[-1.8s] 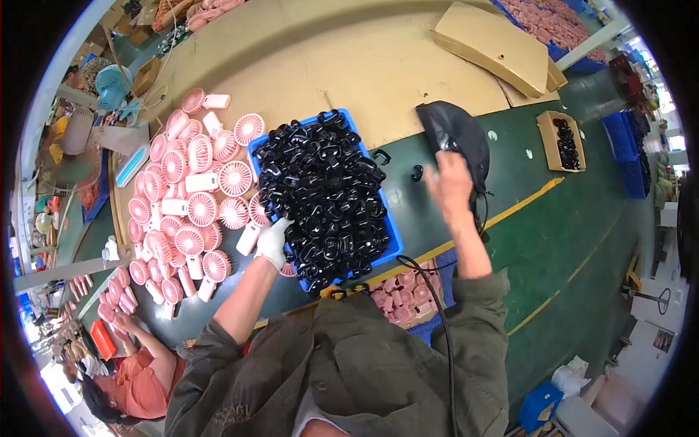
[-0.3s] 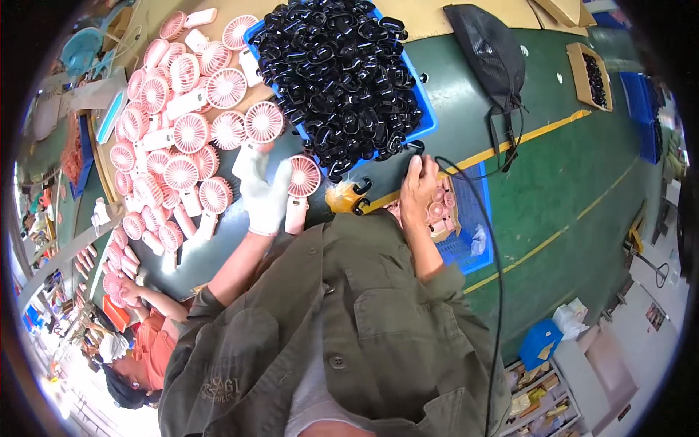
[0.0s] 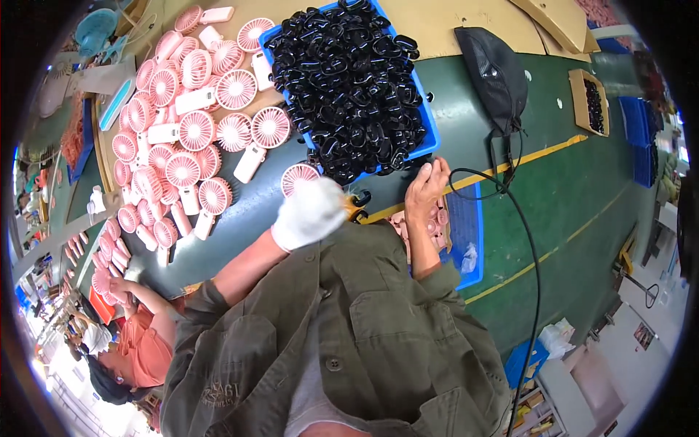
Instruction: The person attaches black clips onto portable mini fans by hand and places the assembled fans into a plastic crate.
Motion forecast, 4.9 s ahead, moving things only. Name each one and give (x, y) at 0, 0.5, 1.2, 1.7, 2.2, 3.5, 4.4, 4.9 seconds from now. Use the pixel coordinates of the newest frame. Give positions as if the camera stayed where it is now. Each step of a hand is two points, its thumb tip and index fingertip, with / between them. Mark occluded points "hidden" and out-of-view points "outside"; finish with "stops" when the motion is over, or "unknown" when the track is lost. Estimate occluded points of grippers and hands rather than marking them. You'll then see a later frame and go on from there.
blue tray of black clips: (347, 90) (357, 97) (355, 75) stops
black plastic clip: hidden hidden (433, 159) (435, 171) (432, 167) hidden (485, 176) (432, 207)
left hand: (340, 209)/(339, 202) (366, 223)/(362, 209) (355, 216)/(360, 208) (281, 402)/(253, 420) (157, 343)/(148, 366) (339, 202)/(334, 198) (374, 214)/(374, 206) (285, 289)/(288, 283)
right hand: (427, 165)/(437, 159) (432, 101)/(434, 89) (426, 162)/(440, 153) (428, 162)/(439, 159) (427, 160)/(440, 154) (467, 153)/(479, 151) (476, 168)/(480, 164) (431, 207)/(440, 198)

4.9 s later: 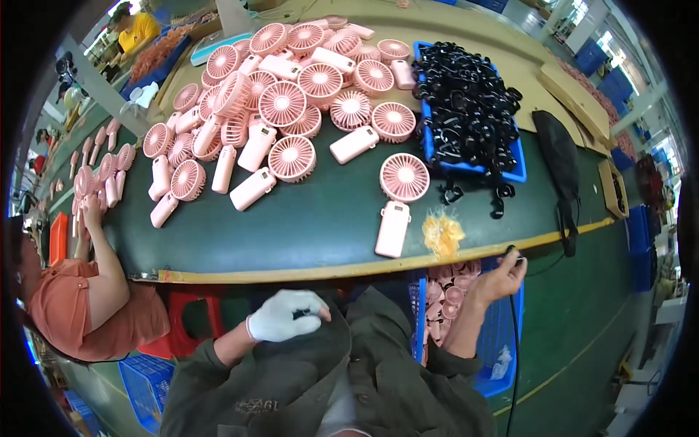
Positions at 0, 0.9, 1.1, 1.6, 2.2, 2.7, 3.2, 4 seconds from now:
pink mini fan: (400, 197) (333, 193) (342, 198) (306, 180) (337, 206) (347, 214) (373, 247) (415, 305)
black plastic clip: (513, 257) (379, 260) (370, 222) (353, 236) (329, 231) (329, 236) (357, 260) (394, 307)
left hand: (317, 323)/(324, 317) (319, 213)/(310, 195) (336, 217)/(315, 206) (305, 199)/(315, 196) (342, 236)/(333, 232) (348, 236)/(344, 239) (343, 237)/(366, 255) (392, 300)/(390, 307)
right hand: (517, 251)/(518, 250) (374, 264)/(379, 254) (366, 231)/(371, 217) (354, 244)/(356, 231) (342, 238)/(340, 232) (368, 232)/(341, 232) (371, 252)/(352, 244) (398, 309)/(412, 285)

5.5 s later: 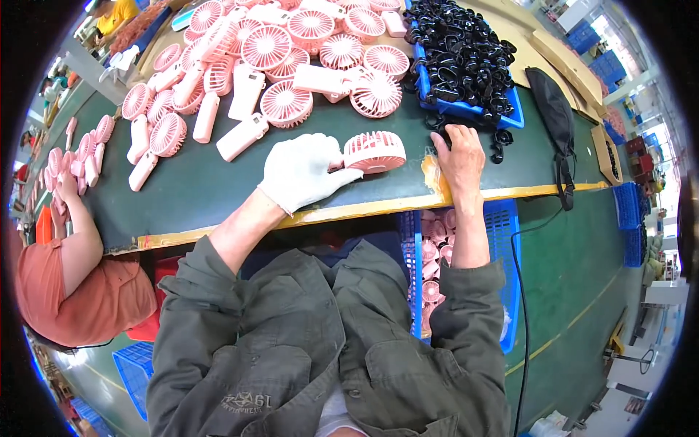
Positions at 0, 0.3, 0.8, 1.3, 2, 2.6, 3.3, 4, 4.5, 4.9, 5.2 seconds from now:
blue tray of black clips: (463, 63) (463, 63) (463, 63) (463, 63) (457, 52) (462, 45) stops
pink mini fan: (358, 155) (339, 145) (285, 131) (313, 143) (289, 134) (301, 136) (399, 217) (438, 291) hidden hidden hidden
pink mini fan: (271, 115) (271, 115) (271, 115) (271, 115) (271, 115) (271, 115) (271, 115) (272, 115) (276, 123) (263, 167) (262, 172)
black plastic clip: hidden (458, 139) (329, 175) (317, 174) (302, 153) (316, 154) (378, 219) hidden hidden hidden hidden
black plastic clip: hidden (433, 120) (433, 120) (433, 120) (433, 120) (433, 120) (433, 120) (433, 120) (446, 113) (456, 108) (461, 113)
left hand: (358, 176)/(331, 167) (340, 159)/(320, 163) (305, 153)/(313, 149) (337, 174)/(327, 169) (317, 159)/(318, 160) (333, 179)/(334, 172) (358, 230)/(355, 213) (271, 151)/(247, 125) (270, 153)/(254, 129) (257, 182)/(243, 165) (249, 187)/(244, 169)
right hand: (438, 136)/(445, 129) (450, 143)/(456, 135) (333, 191)/(340, 176) (355, 162)/(346, 175) (480, 100)/(470, 99) (370, 142)/(345, 158) (401, 235)/(349, 181) (453, 278)/(443, 280) (474, 141)/(473, 131) (435, 130)/(440, 119) (446, 128)/(445, 124)

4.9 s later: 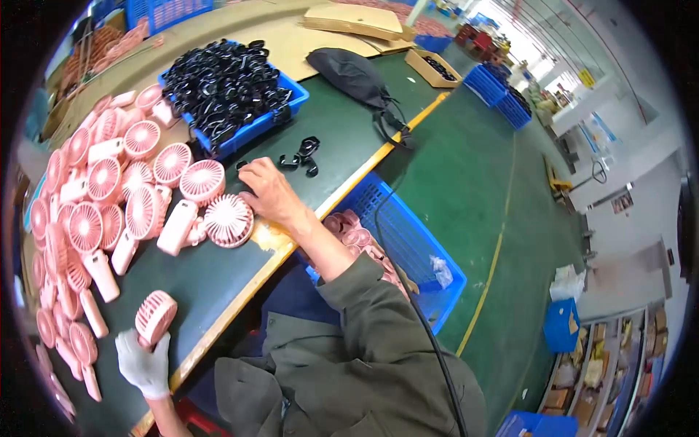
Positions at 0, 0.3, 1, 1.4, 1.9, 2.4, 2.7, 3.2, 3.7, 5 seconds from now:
pink mini fan: (153, 322) (155, 325) (121, 338) (177, 306) (228, 302) (271, 299) (276, 296) (327, 299) (364, 282) hidden
pink mini fan: (222, 222) (222, 222) (222, 222) (222, 222) (222, 222) (222, 222) (222, 222) (222, 222) (223, 213) (197, 261)
black plastic clip: (242, 166) (249, 167) (260, 247) (246, 340) (230, 337) (276, 313) (277, 308) (314, 311) hidden hidden
left hand: (158, 337)/(139, 334) (157, 345)/(143, 335) (128, 342)/(133, 344) (191, 317)/(194, 303) (234, 323)/(235, 327) (243, 298)/(289, 322) (254, 297)/(290, 317) (316, 329)/(309, 327) (222, 238)/(205, 202) (196, 274)/(188, 288)
right hand: (245, 191)/(242, 180) (251, 183)/(249, 180) (254, 257)/(260, 235) (247, 348)/(239, 335) (264, 315)/(262, 325) (301, 289)/(265, 313) (291, 292)/(267, 314) (325, 312)/(305, 294) (356, 287)/(352, 292) (253, 274)/(260, 262)

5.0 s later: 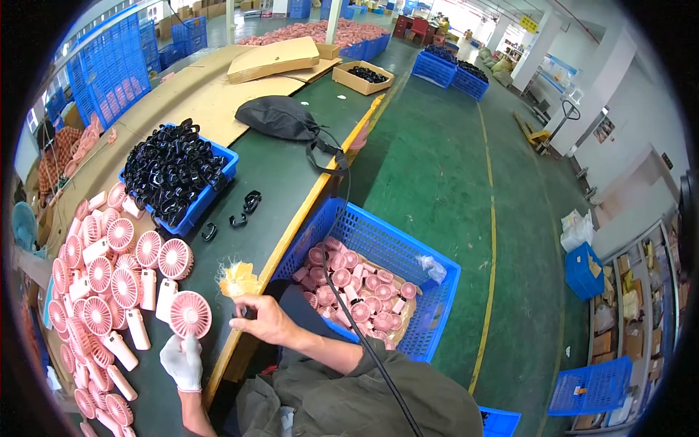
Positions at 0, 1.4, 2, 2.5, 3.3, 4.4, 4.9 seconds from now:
pink mini fan: (188, 323) (208, 320) (247, 328) (274, 318) (364, 316) hidden hidden
pink mini fan: (173, 271) (173, 271) (173, 271) (173, 271) (170, 276) (209, 327) (201, 331)
black plastic clip: (247, 311) (218, 342) (241, 349) (277, 330) hidden hidden hidden
left hand: (192, 333)/(190, 346) (211, 332)/(230, 340) (221, 333)/(256, 351) (261, 345)/(287, 356) (191, 292)/(174, 288) (212, 342)/(198, 340) (212, 339)/(206, 356)
right hand: (233, 323)/(237, 312) (234, 330)/(232, 343) (240, 345)/(232, 331) (299, 327)/(252, 339) (364, 308)/(366, 309) (207, 241)/(209, 242) (221, 231)/(221, 225)

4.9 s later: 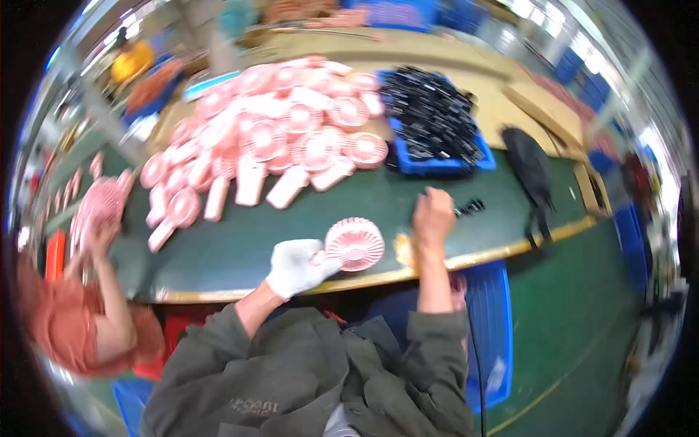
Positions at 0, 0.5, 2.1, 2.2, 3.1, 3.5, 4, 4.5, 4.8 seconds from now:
pink mini fan: (342, 249) (297, 227) (365, 273) (372, 274) (389, 275) (387, 281) (398, 293) (443, 329) (437, 353)
black plastic clip: (423, 194) (373, 266) (363, 283) (361, 284) (368, 282) (373, 291) (389, 299) hidden hidden
left hand: (339, 261)/(317, 266) (325, 259)/(327, 250) (353, 263)/(363, 302) (358, 264)/(363, 304) (373, 302)/(378, 286) (372, 324)/(377, 306) (386, 319)/(381, 299) (360, 337)/(359, 302) (247, 269)/(221, 236)
right hand: (424, 194)/(428, 190) (375, 269)/(383, 264) (382, 272)/(357, 267) (377, 276)/(357, 267) (366, 285)/(364, 271) (358, 304)/(363, 278) (409, 306)/(373, 275) (440, 323)/(437, 316) (452, 343)/(445, 340)

